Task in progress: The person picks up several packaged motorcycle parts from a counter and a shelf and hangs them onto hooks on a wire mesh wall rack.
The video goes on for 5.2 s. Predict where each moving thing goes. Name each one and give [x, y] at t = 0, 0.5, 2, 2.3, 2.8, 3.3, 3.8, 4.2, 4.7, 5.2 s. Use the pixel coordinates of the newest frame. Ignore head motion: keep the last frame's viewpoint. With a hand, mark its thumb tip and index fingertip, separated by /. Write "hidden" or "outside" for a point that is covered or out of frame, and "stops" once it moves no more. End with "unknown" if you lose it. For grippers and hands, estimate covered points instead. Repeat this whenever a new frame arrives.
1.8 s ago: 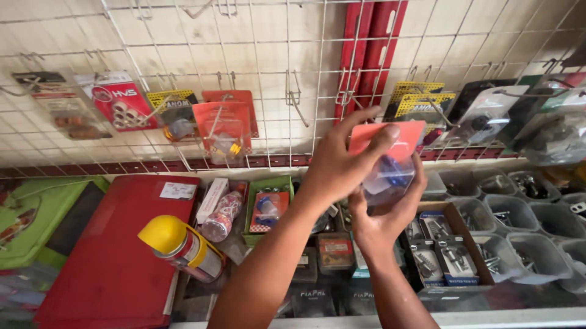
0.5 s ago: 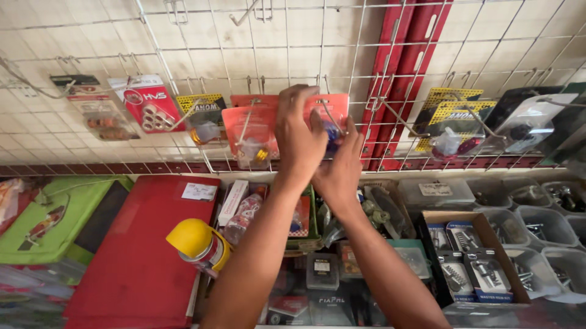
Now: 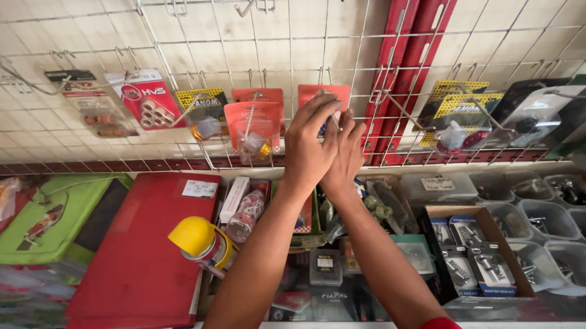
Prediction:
orange blister pack with blue cap: [324, 108] [328, 92] stops
orange blister pack with blue cap: [304, 217] [304, 217] [336, 188] [349, 163] [326, 132] [323, 125] [325, 129] [333, 127] stops
left hand: [334, 117]/[336, 102] [317, 147]/[308, 120] [339, 210]/[312, 172] [353, 186]/[320, 139] [328, 145]/[299, 112] [326, 139]/[295, 111] [268, 156]/[224, 143] [230, 125]/[189, 118] [227, 131]/[195, 111] [224, 133]/[188, 116]
right hand: [316, 135]/[333, 111] [323, 164]/[347, 147] [343, 218]/[363, 189] [358, 195]/[382, 164] [331, 159]/[348, 131] [326, 152]/[347, 120] [325, 155]/[353, 128] [333, 167]/[370, 143] [318, 175]/[339, 148] [359, 175]/[385, 151]

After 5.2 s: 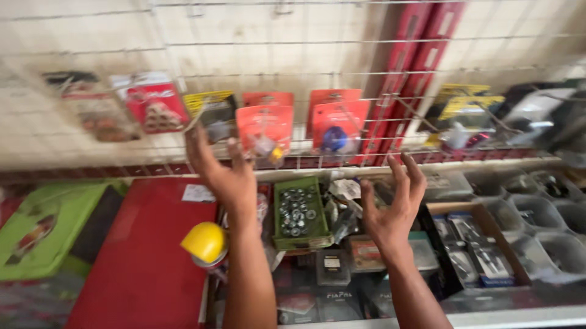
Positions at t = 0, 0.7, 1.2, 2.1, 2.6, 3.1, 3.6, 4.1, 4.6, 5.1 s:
yellow-black blister pack with red cap: [465, 123] [470, 127] [497, 137] [487, 194] [398, 234] [404, 237] [397, 257] stops
yellow-black blister pack with blue cap: [456, 92] [456, 92] [456, 92] [456, 92] [456, 92] [456, 92] [457, 109] [456, 125] [484, 157] [488, 171]
left hand: [231, 139]/[196, 123] [487, 148]/[434, 108] [528, 131]/[454, 106] [498, 188]/[466, 153] [400, 233]/[391, 232] [408, 227]/[388, 221] [545, 143]/[516, 114] [529, 149]/[491, 123] [525, 141]/[471, 115] [511, 161]/[471, 140]
right hand: [365, 182]/[392, 158] [440, 155]/[483, 122] [478, 166]/[513, 136] [481, 217]/[503, 194] [403, 257]/[425, 232] [422, 261]/[437, 234] [449, 146]/[489, 108] [436, 151]/[479, 119] [471, 186]/[524, 146] [462, 213]/[523, 162]

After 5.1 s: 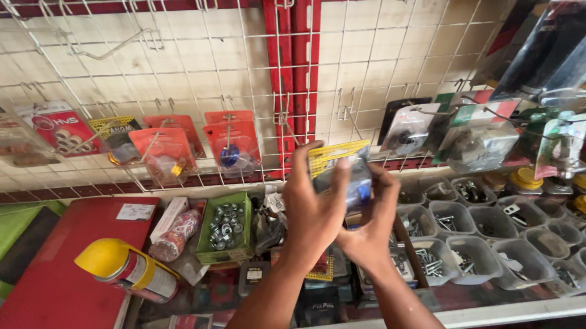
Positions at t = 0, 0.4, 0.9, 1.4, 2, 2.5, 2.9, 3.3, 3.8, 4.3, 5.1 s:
yellow-black blister pack with red cap: [321, 265] [321, 265] [321, 265] [321, 265] [321, 265] [320, 252] [316, 243] [312, 220] [304, 171] [293, 148] [290, 146]
yellow-black blister pack with blue cap: [342, 174] [310, 167] [297, 155] [281, 129] [285, 140] [283, 122] stops
left hand: [342, 164]/[322, 147] [294, 143]/[288, 136] [284, 139]/[277, 120] [303, 150]/[301, 134] [279, 172]/[273, 158] [311, 225]/[294, 220] [315, 234]/[303, 223] [305, 229]/[285, 197] [301, 177]/[274, 143] [296, 168]/[266, 143] [278, 182]/[247, 163]
right hand: [322, 211]/[371, 165] [299, 197]/[332, 155] [286, 181]/[321, 144] [285, 148]/[301, 130] [280, 159]/[308, 132] [319, 234]/[337, 231] [317, 254]/[331, 227] [313, 249]/[338, 203] [310, 201]/[337, 153] [302, 173]/[319, 136] [295, 166]/[314, 137]

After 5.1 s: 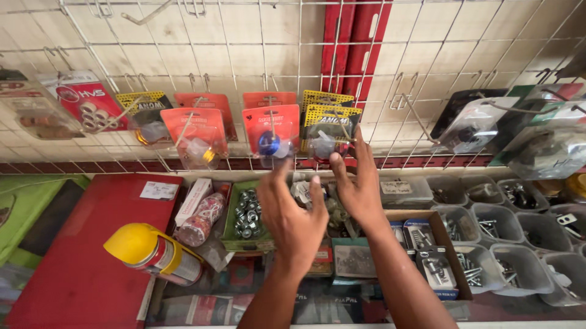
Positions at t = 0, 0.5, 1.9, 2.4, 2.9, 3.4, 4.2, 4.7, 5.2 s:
white blister pack with dark part: [474, 125] [474, 125] [477, 119] [515, 132] [544, 137] [490, 161] [422, 162] [414, 118] [397, 113]
left hand: [317, 175]/[283, 151] [302, 158]/[275, 133] [496, 193]/[509, 170] [567, 96]/[533, 101] [558, 95]/[513, 93] [487, 146]/[464, 134] [414, 127]/[415, 119] [401, 107]/[406, 78] [301, 161]/[280, 151]
right hand: [334, 156]/[358, 124] [336, 155]/[365, 122] [430, 136]/[498, 117] [452, 151]/[515, 131] [482, 156]/[565, 143] [423, 189]/[501, 153] [380, 188]/[446, 152] [381, 148]/[426, 113] [370, 138]/[414, 107]

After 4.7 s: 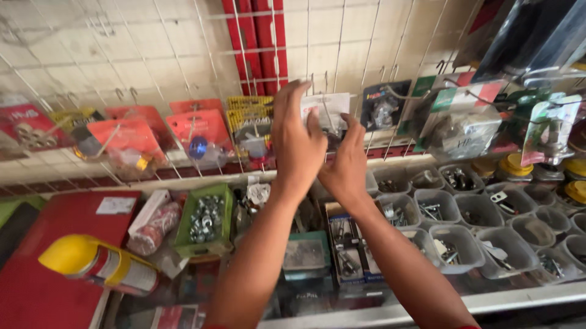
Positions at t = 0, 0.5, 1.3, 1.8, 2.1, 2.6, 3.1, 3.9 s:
left hand: [312, 110]/[308, 84] [227, 165]/[201, 157] [229, 162]/[191, 141] [231, 156]/[188, 138] [231, 154]/[186, 135] [232, 156]/[182, 136] [217, 196]/[172, 175] [165, 295]/[128, 282]
right hand: [314, 149]/[347, 113] [306, 140]/[340, 109] [363, 125]/[401, 104] [332, 161]/[366, 146] [253, 171]/[259, 135] [256, 172]/[265, 136] [248, 197]/[262, 166] [183, 288]/[168, 267]

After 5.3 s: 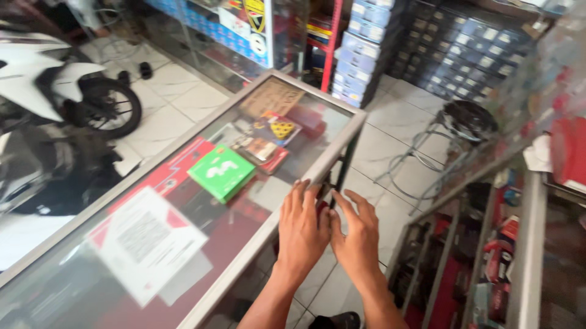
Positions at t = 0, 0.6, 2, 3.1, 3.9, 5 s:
green product box: [222, 173] [228, 166] [318, 133] [545, 95] outside outside
left hand: [326, 210]/[317, 183] [241, 194]/[217, 184] [309, 171]/[297, 145] [534, 106]/[540, 103] outside outside
right hand: [333, 213]/[334, 191] [248, 186]/[254, 153] [334, 146]/[343, 127] [534, 124]/[564, 117] outside outside

